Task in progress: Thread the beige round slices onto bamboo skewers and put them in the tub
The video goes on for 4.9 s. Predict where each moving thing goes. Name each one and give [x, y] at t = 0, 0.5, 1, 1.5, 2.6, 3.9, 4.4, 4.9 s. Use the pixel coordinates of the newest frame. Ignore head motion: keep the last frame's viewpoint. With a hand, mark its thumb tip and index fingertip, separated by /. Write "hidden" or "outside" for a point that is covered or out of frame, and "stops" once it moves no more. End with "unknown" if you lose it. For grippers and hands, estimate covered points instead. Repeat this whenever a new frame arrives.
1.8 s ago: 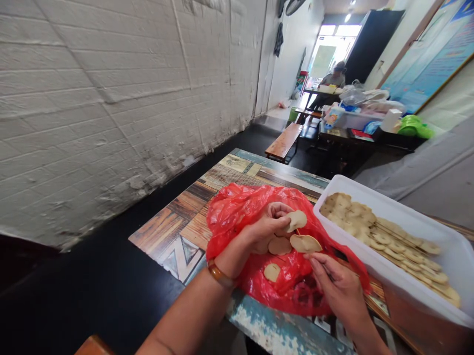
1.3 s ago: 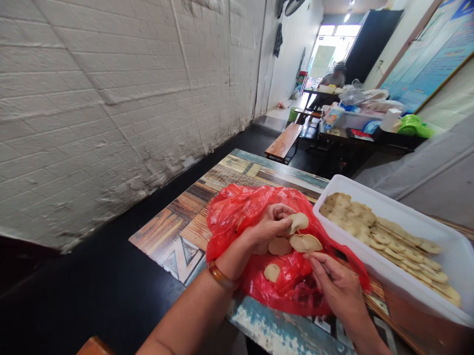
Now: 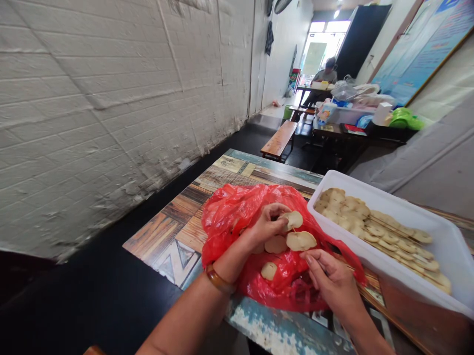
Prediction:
bamboo skewer with beige slice: [301, 241] [300, 240] [300, 238] [301, 239] [300, 241] [298, 226] stops
beige round slice: [293, 220] [293, 220] [293, 218] [293, 219] [291, 222] [287, 208] stops
left hand: [293, 222]/[292, 215] [296, 224]/[294, 213] [299, 224]/[296, 219] [298, 219]/[298, 223] [303, 227]/[294, 222] [295, 216]/[294, 218] [297, 220]/[300, 224] [300, 219]/[305, 227]

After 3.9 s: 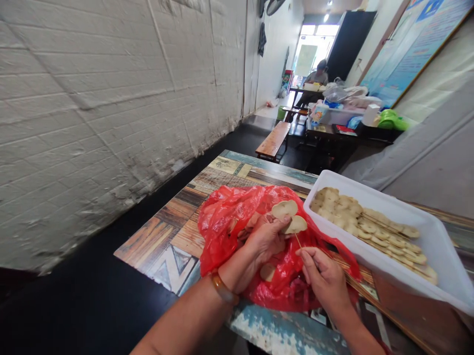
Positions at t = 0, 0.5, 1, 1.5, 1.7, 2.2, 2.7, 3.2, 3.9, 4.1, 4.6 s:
bamboo skewer with beige slice: [295, 227] [297, 226] [298, 227] [303, 232] [304, 235] [296, 239] [295, 240] [298, 239] [297, 237] [299, 238] [295, 242]
beige round slice: [284, 209] [284, 209] [285, 209] [288, 206] [289, 205] [286, 209] [286, 212] [293, 219] [295, 220] [295, 221] [288, 225]
left hand: [293, 217]/[291, 219] [294, 221]/[297, 225] [297, 220]/[302, 227] [302, 225]/[308, 236] [306, 230]/[309, 240] [283, 205]/[283, 205] [285, 209]/[289, 213] [293, 217]/[294, 221] [297, 224]/[291, 216] [298, 224]/[293, 223] [298, 226]/[289, 227]

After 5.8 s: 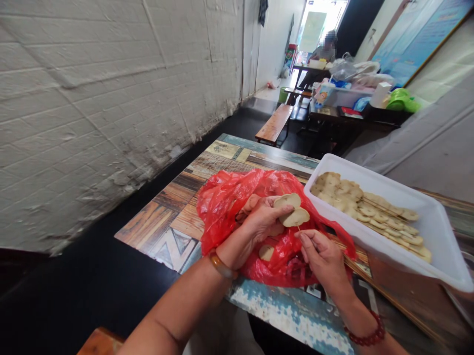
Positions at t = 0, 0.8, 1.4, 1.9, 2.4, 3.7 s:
bamboo skewer with beige slice: [295, 218] [297, 216] [298, 219] [303, 224] [298, 217] [310, 221]
beige round slice: [288, 202] [290, 201] [291, 204] [296, 208] [290, 202] [303, 205]
beige round slice: [267, 252] [267, 252] [267, 252] [267, 252] [267, 252] [272, 262]
left hand: [298, 207]/[297, 205] [299, 205]/[298, 199] [301, 209]/[299, 208] [304, 213]/[299, 217] [298, 205]/[297, 200] [276, 267]/[275, 252]
right hand: [301, 235]/[296, 240] [301, 236]/[295, 240] [302, 236]/[296, 242] [303, 234]/[298, 242] [303, 235]/[298, 242] [321, 238]/[310, 240]

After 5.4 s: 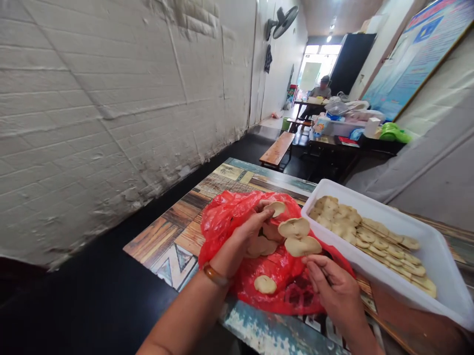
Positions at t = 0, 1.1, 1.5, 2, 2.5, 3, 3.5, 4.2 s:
bamboo skewer with beige slice: [302, 247] [292, 253] stops
beige round slice: [294, 229] [283, 237] stops
beige round slice: [276, 209] [268, 204] [268, 205] [268, 204] [268, 205] [268, 205] [270, 207] [271, 209]
left hand: [277, 210]/[276, 209] [267, 204]/[267, 202] [266, 204]/[267, 202] [267, 205]/[267, 202] [267, 205]/[268, 204] [267, 205]/[268, 204] [268, 208]/[270, 205] [275, 210]/[272, 208]
right hand: [308, 265]/[303, 264] [298, 269]/[293, 273] [297, 268]/[294, 273] [298, 267]/[294, 274] [297, 266]/[294, 273] [297, 266]/[294, 272] [297, 264]/[293, 272] [298, 262]/[294, 271]

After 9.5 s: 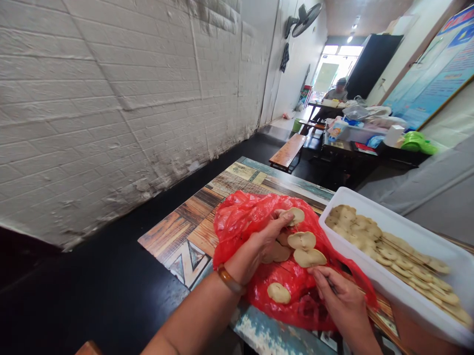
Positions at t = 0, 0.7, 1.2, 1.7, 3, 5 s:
bamboo skewer with beige slice: [309, 257] [311, 258] [315, 253] [305, 244] [326, 250] [307, 256]
beige round slice: [301, 241] [304, 241] [308, 235] [299, 228] [313, 222] [301, 239]
beige round slice: [295, 216] [301, 223] [307, 219] hidden [309, 206] [295, 214]
left hand: [295, 214]/[290, 223] [305, 221]/[297, 233] [299, 212]/[307, 219] unknown
right hand: [315, 273]/[309, 275] [316, 273]/[311, 284] [320, 269]/[314, 277] [316, 270]/[310, 278] [326, 266]/[319, 274] [313, 274]/[311, 288]

